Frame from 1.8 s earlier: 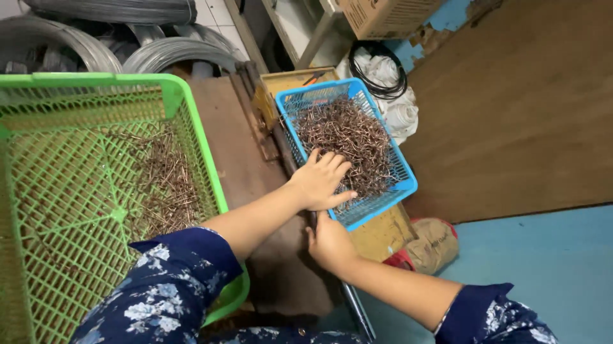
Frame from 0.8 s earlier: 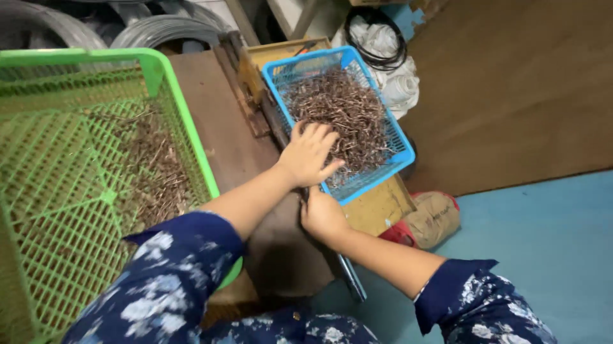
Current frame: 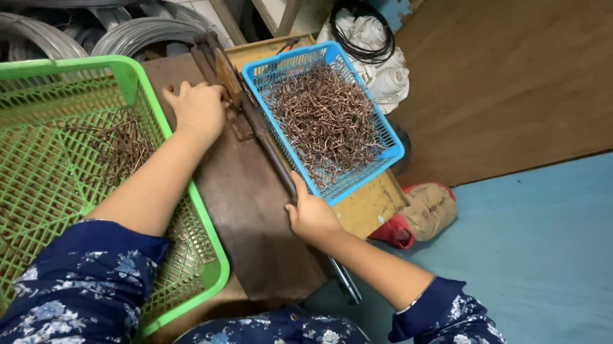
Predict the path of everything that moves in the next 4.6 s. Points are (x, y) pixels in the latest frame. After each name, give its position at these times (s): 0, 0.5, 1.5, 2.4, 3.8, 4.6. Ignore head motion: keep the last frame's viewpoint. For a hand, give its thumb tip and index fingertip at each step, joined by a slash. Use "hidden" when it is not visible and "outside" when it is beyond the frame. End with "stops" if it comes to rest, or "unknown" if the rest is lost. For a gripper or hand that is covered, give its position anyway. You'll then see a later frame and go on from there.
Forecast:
long steel bender lever: (288, 182) (300, 168) (286, 184) (294, 178) (293, 185) (297, 184)
short copper wire piece: (230, 103) (237, 138) hidden hidden hidden hidden
short copper wire piece: hidden hidden hidden hidden (207, 113) (225, 105)
left hand: (221, 102)/(222, 103) (229, 147)/(230, 148) (211, 162)/(143, 120) (159, 166)/(159, 170) (182, 119)/(183, 125) (221, 110)/(224, 107)
right hand: (289, 208)/(295, 175) (297, 191)/(302, 144) (286, 207)/(294, 173) (294, 199)/(296, 172) (291, 208)/(296, 173) (294, 207)/(299, 171)

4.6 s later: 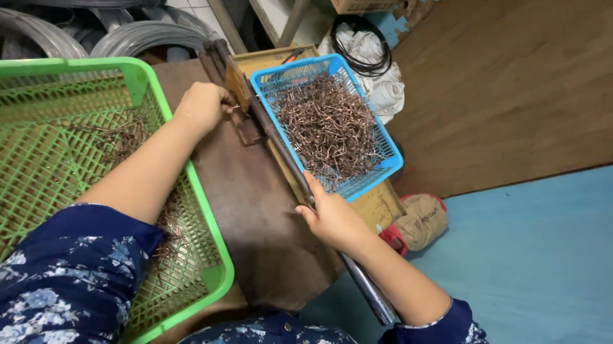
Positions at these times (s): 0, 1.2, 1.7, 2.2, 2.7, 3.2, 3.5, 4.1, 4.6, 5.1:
left hand: (229, 112)/(232, 109) (322, 158)/(324, 126) (317, 162)/(322, 130) (317, 158)/(319, 127) (324, 157)/(322, 124) (231, 108)/(231, 105) (231, 105)/(232, 104) (215, 144)/(208, 145) (244, 128)/(208, 83) (114, 127)/(87, 118)
right hand: (301, 211)/(306, 176) (291, 215)/(304, 185) (294, 208)/(302, 188) (299, 208)/(308, 187) (299, 208)/(305, 184) (299, 213)/(303, 175) (302, 211)/(304, 168) (303, 213)/(308, 173) (296, 216)/(300, 180) (299, 214)/(302, 179)

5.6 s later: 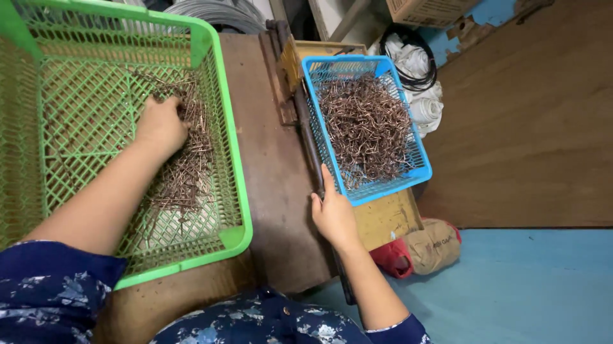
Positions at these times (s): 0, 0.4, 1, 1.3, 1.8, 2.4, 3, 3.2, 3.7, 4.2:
long steel bender lever: (317, 176) (317, 177) (316, 175) (316, 175) (332, 173) (334, 168) (332, 170) (330, 169) stops
short copper wire piece: hidden hidden (181, 96) (205, 110) (270, 91) (274, 88) (283, 87) (285, 88) (295, 85) (299, 85)
left hand: (189, 126)/(181, 108) (184, 114)/(180, 108) (178, 80)/(179, 81) (201, 116)/(203, 104) (248, 92)/(251, 91) (253, 84)/(253, 83) (273, 82)/(269, 85) (279, 84)/(279, 93) (280, 92)/(277, 75) (285, 94)/(280, 67)
right hand: (315, 199)/(325, 167) (315, 199)/(324, 168) (314, 199)/(324, 167) (314, 199)/(323, 167) (327, 196)/(337, 160) (329, 192)/(337, 157) (330, 192)/(338, 156) (327, 193)/(337, 158) stops

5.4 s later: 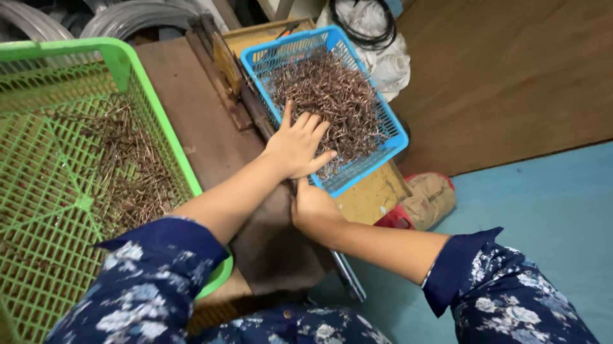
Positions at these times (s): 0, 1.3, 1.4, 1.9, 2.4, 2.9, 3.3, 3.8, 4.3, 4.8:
long steel bender lever: (292, 179) (292, 175) (292, 172) (307, 167) (292, 177) stops
short copper wire piece: hidden (228, 89) (228, 90) (241, 117) hidden hidden hidden hidden hidden hidden
short copper wire piece: hidden hidden hidden hidden hidden hidden hidden hidden (121, 108) (179, 131)
left hand: (333, 155)/(324, 123) (219, 88)/(221, 85) (217, 91)/(219, 91) (228, 115)/(227, 114) (229, 96)/(237, 99) (202, 85)/(136, 37) (131, 128)/(76, 104) (152, 145)/(146, 138) (126, 108)/(125, 101) (186, 144)/(182, 128)
right hand: (293, 198)/(303, 190) (295, 198)/(299, 163) (295, 197)/(299, 160) (303, 187)/(308, 141) (294, 198)/(302, 166) (293, 200)/(300, 170) (295, 196)/(298, 166) stops

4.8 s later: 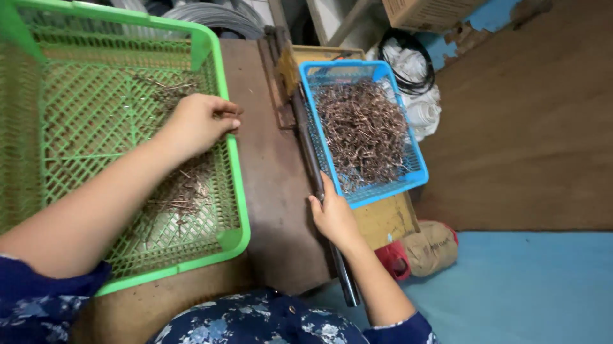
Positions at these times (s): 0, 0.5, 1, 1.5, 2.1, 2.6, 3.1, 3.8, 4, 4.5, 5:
long steel bender lever: (316, 182) (331, 177) (327, 176) (323, 177) (323, 177) (321, 176) (320, 184) stops
short copper wire piece: (233, 116) (274, 97) (283, 93) (292, 93) (295, 93) (294, 92) (291, 98) hidden hidden hidden hidden
left hand: (235, 127)/(235, 114) (253, 97)/(253, 102) (277, 100)/(279, 95) (275, 88)/(279, 78) (275, 95)/(281, 82) (277, 95)/(275, 80) (359, 160)/(358, 129) (353, 169)/(356, 138) (348, 165)/(357, 134) stops
right hand: (313, 201)/(321, 176) (325, 196)/(334, 166) (322, 197)/(332, 169) (321, 199)/(333, 170) (321, 199)/(333, 169) (319, 198)/(331, 169) (313, 204)/(325, 191) (316, 205)/(325, 195) (316, 201)/(325, 194) (314, 202)/(324, 190) (313, 207)/(324, 187)

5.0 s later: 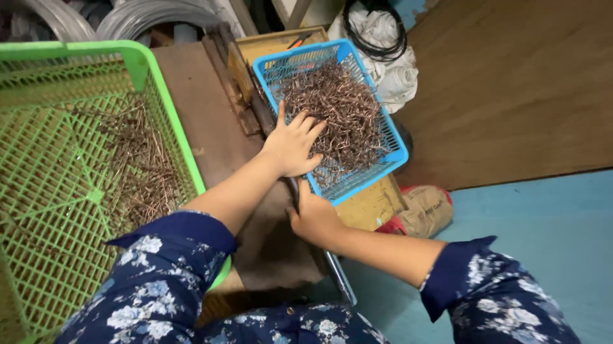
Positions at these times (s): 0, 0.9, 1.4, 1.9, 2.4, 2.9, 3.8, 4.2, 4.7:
long steel bender lever: (292, 183) (293, 183) (291, 184) (313, 180) (309, 181) (293, 187) (295, 182) stops
short copper wire piece: hidden hidden (234, 94) (237, 100) (258, 146) (316, 79) hidden hidden hidden
left hand: (318, 158)/(321, 124) (320, 155)/(324, 117) (229, 93)/(227, 90) (226, 96)/(228, 94) (235, 142)/(235, 146) (268, 117)/(257, 63) (133, 145)/(102, 126) (164, 178)/(159, 152) (140, 163)/(133, 156)
right hand: (291, 210)/(299, 186) (293, 203)/(299, 185) (286, 208)/(294, 182) (302, 200)/(312, 155) (303, 205)/(311, 163) (291, 209)/(298, 174) (289, 203)/(298, 175) stops

